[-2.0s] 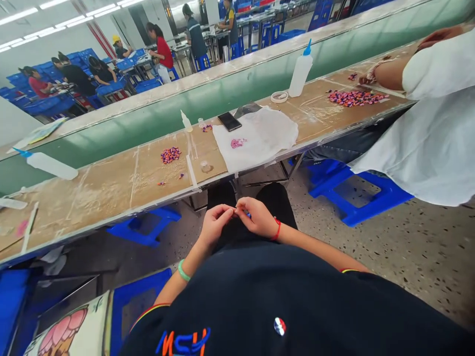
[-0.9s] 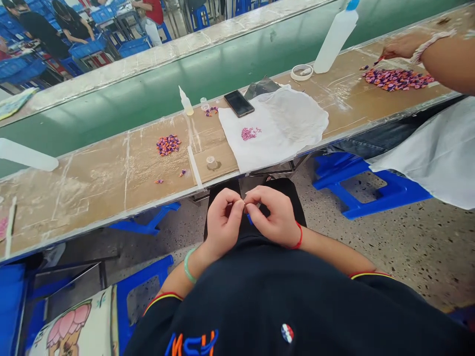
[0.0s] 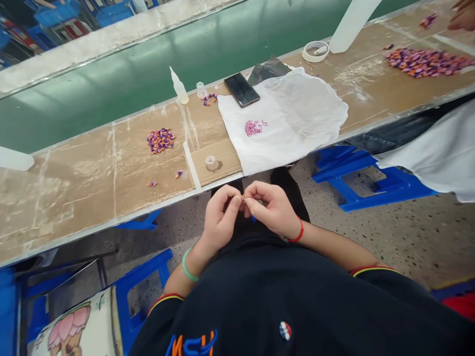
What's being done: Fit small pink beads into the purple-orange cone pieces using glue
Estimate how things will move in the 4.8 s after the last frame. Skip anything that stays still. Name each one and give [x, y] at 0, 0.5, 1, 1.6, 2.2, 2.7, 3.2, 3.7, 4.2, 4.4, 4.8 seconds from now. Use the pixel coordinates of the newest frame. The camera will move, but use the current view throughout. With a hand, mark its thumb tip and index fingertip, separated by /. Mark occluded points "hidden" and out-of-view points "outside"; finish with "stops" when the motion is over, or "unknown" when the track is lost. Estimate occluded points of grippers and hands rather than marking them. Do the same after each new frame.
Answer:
purple-orange cone piece: hidden hidden hidden hidden hidden hidden [151, 159] [189, 177] [189, 178] [189, 178] [182, 172]
small pink bead: hidden [236, 193] [224, 183] [223, 158] [224, 152] hidden hidden hidden hidden hidden [189, 168]
left hand: [242, 195]/[242, 207] [235, 190]/[232, 202] [218, 180]/[219, 192] [154, 156]/[156, 154] [158, 153]/[160, 157] [162, 158]/[163, 160] [152, 162]/[154, 163] [192, 177]/[190, 180] [192, 176]/[191, 180] [191, 175]/[191, 179] [179, 169]/[186, 178]
right hand: [247, 202]/[249, 207] [238, 195]/[240, 200] [231, 186]/[233, 190] [226, 157]/[233, 167] [227, 151]/[233, 161] unknown

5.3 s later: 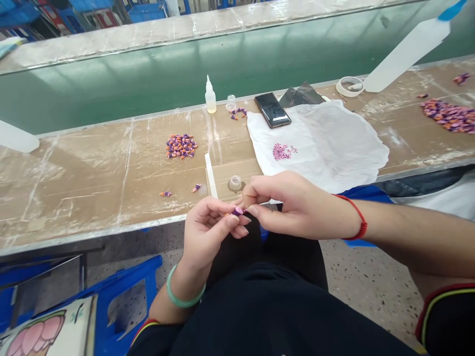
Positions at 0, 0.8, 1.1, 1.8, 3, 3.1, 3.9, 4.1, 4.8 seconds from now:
purple-orange cone piece: [237, 212] [246, 209] [247, 209] [252, 211] [264, 216] [263, 215] [179, 194] [183, 193] [183, 193]
small pink bead: [242, 208] [249, 205] [248, 205] [253, 208] hidden hidden hidden hidden hidden
left hand: [241, 215]/[235, 214] [249, 214]/[244, 212] [249, 215]/[244, 213] [259, 213]/[249, 212] [260, 216]/[269, 218] [258, 214]/[266, 217] [176, 197]/[177, 195] [182, 177]/[182, 171] [182, 158]/[179, 159]
right hand: [250, 207]/[253, 218] [255, 208]/[258, 219] [256, 209]/[258, 220] [254, 212]/[265, 219] [279, 209]/[275, 226] [277, 208]/[273, 225] [269, 188]/[264, 188] [273, 186]/[268, 186] [306, 159]/[300, 161]

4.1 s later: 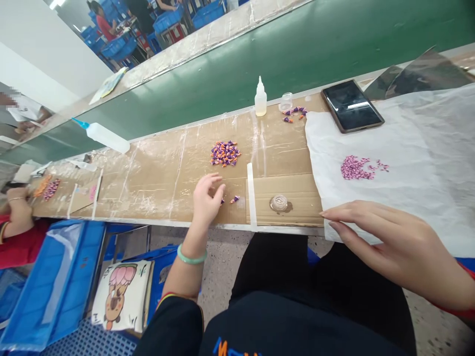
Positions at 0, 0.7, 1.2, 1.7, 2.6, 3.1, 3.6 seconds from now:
purple-orange cone piece: hidden [224, 171] [271, 226] [275, 223] [339, 266] [342, 263] [325, 267]
small pink bead: hidden hidden hidden [374, 172] [358, 227] [343, 251] [327, 264]
left hand: [222, 184]/[222, 179] [223, 170]/[220, 170] [275, 228]/[271, 225] [278, 222]/[271, 220] [351, 253]/[353, 221] [367, 283]/[349, 257] [346, 299]/[325, 271]
right hand: [335, 223]/[326, 221] [408, 192]/[394, 192] [378, 179]/[374, 179] [378, 177]/[376, 181] [359, 227]/[364, 237] [363, 251]/[344, 258] unknown

